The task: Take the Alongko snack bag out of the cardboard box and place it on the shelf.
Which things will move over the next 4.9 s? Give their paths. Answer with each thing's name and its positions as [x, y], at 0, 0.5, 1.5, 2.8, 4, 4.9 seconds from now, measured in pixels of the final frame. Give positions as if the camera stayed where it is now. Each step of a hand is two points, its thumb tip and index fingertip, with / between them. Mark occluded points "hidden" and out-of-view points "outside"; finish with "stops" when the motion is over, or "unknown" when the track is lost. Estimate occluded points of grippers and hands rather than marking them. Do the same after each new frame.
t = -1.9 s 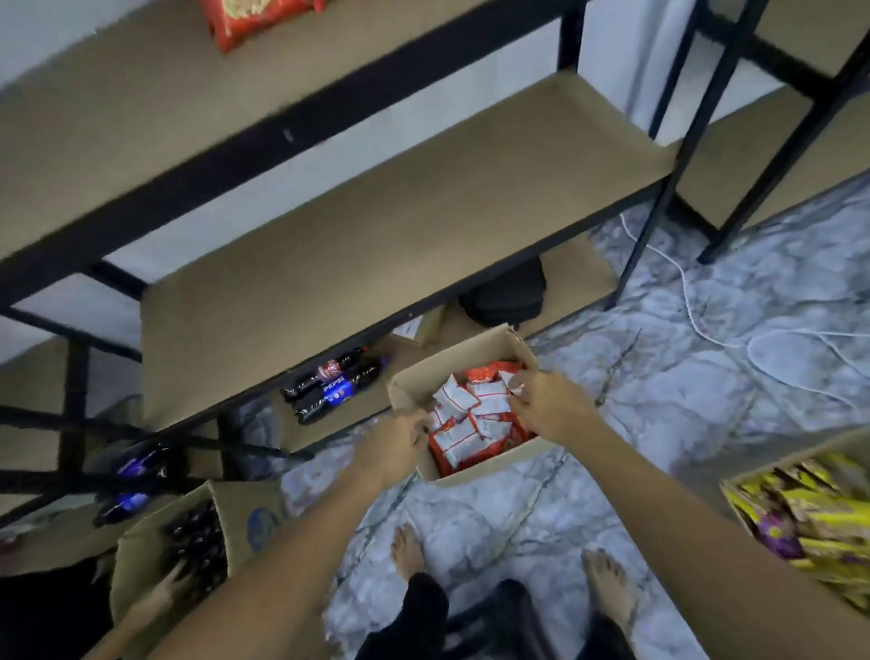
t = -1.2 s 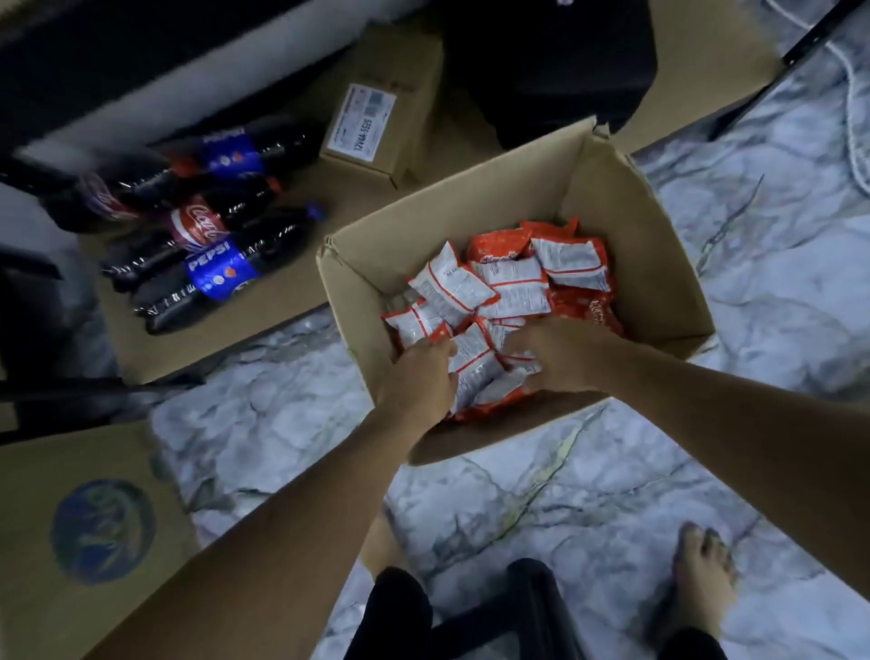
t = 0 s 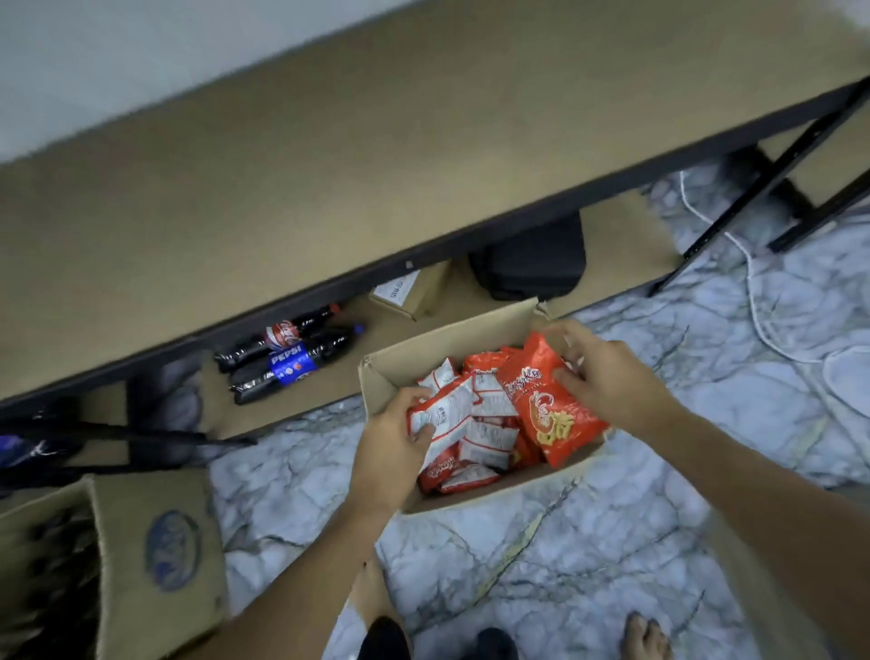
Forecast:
red Alongko snack bag: [444, 415] [512, 348] hidden hidden hidden hidden
red Alongko snack bag: [551, 401] outside hidden hidden hidden hidden
left hand: [426, 427]/[430, 394] [450, 418]/[452, 309] unknown
right hand: [559, 370]/[543, 330] outside unknown

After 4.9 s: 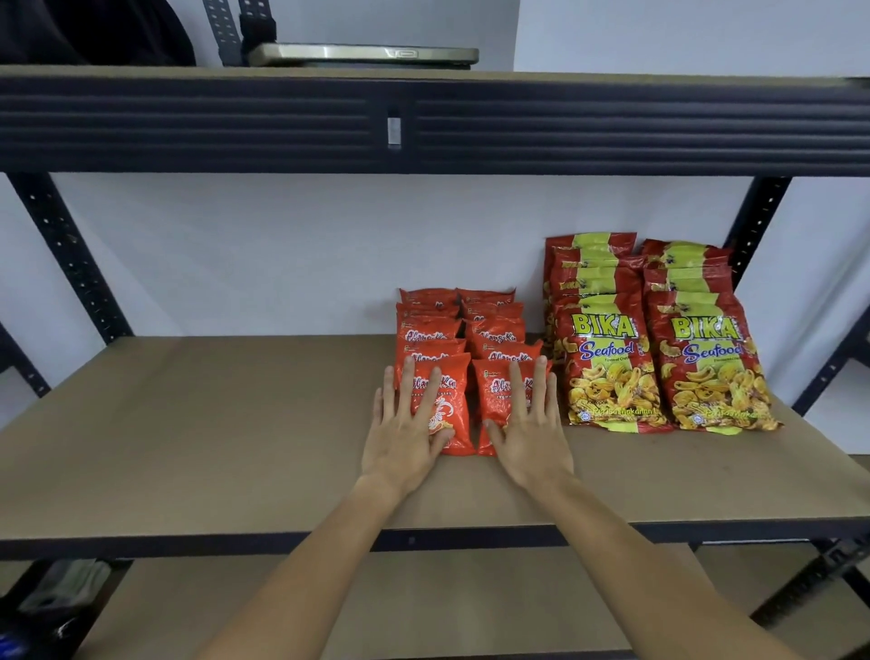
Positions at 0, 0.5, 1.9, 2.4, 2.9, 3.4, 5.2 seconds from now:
left hand: [453, 425]/[432, 368] [453, 423]/[432, 366] [436, 418]/[420, 373] [448, 525]/[430, 482] outside outside outside
right hand: [486, 414]/[521, 362] [500, 398]/[526, 354] [503, 411]/[524, 370] [548, 502]/[542, 458] outside outside outside

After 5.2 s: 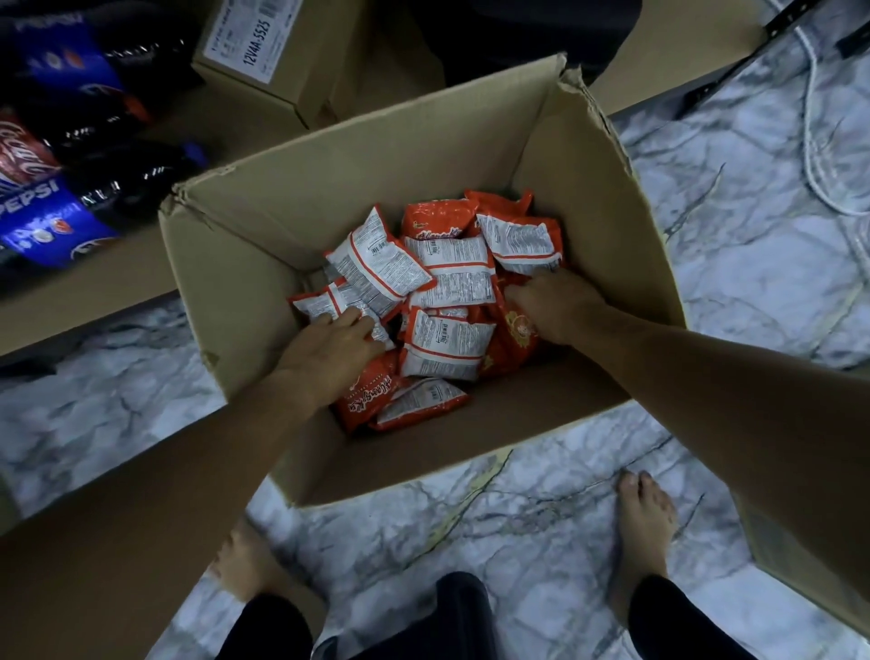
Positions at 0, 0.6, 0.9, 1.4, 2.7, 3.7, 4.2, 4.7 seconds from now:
red Alongko snack bag: [367, 388] [385, 355] hidden hidden hidden hidden hidden hidden
red Alongko snack bag: [510, 333] [569, 312] outside hidden hidden hidden hidden hidden
left hand: [360, 366]/[392, 331] [340, 392]/[344, 339] [272, 327]/[198, 89] unknown
right hand: [517, 315]/[508, 290] [596, 276]/[557, 243] unknown

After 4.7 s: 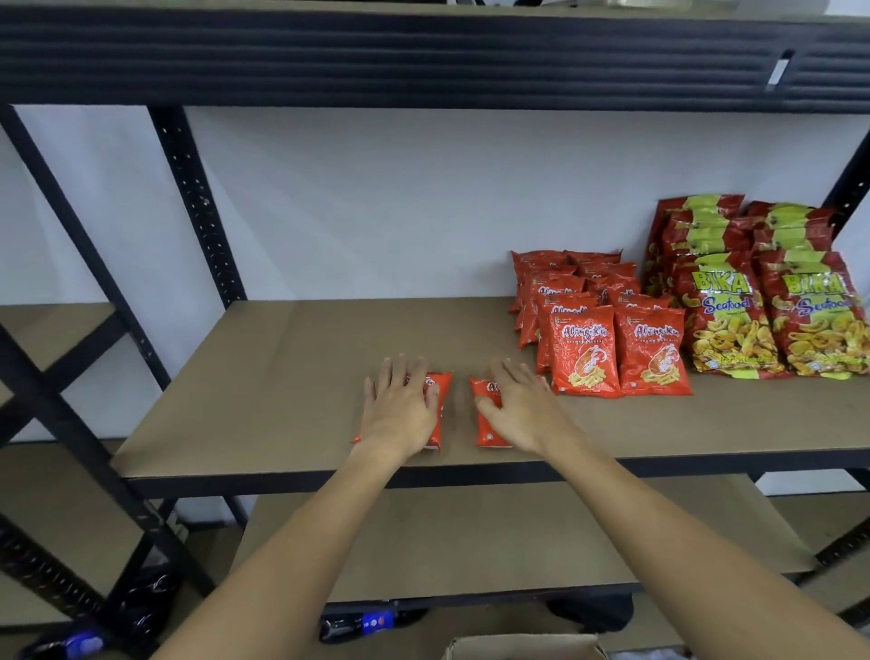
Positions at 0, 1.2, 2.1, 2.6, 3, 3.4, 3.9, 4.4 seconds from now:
red Alongko snack bag: [413, 410] [408, 336] [418, 291] stops
red Alongko snack bag: [496, 412] [472, 386] [479, 308] [478, 287] stops
left hand: [430, 380]/[419, 354] [417, 325]/[409, 297] [425, 290]/[417, 267] [436, 284]/[417, 260] [439, 289]/[414, 254] [434, 300]/[419, 256] [434, 298]/[420, 254] [430, 305]/[416, 262]
right hand: [480, 394]/[496, 361] [495, 352]/[485, 351] [473, 305]/[481, 277] [469, 290]/[481, 264] [461, 287]/[481, 259] [475, 312]/[472, 261] [473, 305]/[477, 254] [477, 307]/[480, 262]

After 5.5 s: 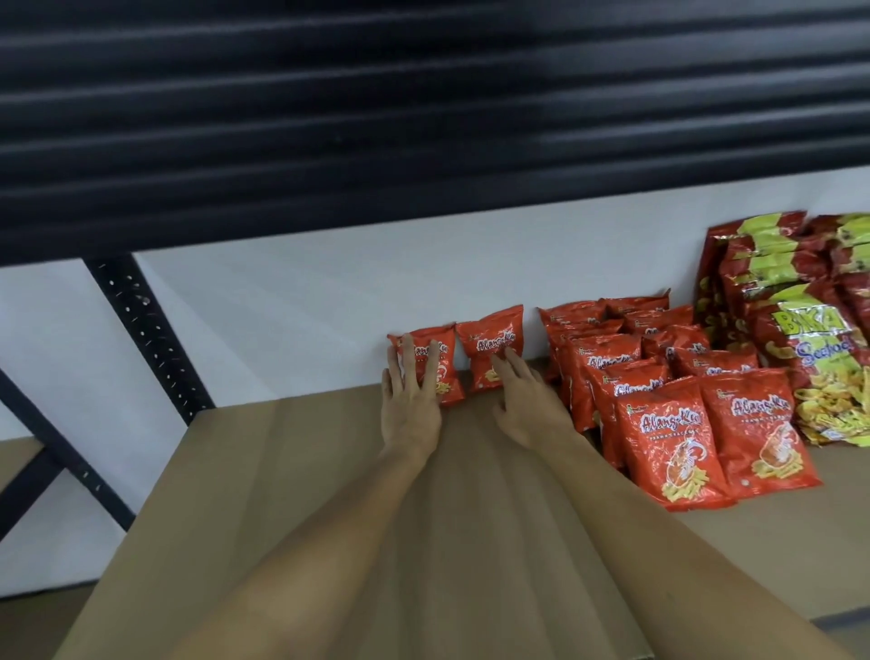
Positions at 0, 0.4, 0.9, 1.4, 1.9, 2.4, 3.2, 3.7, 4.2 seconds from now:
left hand: [429, 394]/[429, 339] [448, 389]/[428, 342] [488, 431]/[460, 386] [600, 571]/[562, 515] outside outside outside outside outside
right hand: [499, 401]/[496, 352] [502, 399]/[500, 363] [537, 433]/[524, 398] [659, 554]/[625, 508] outside outside outside unknown

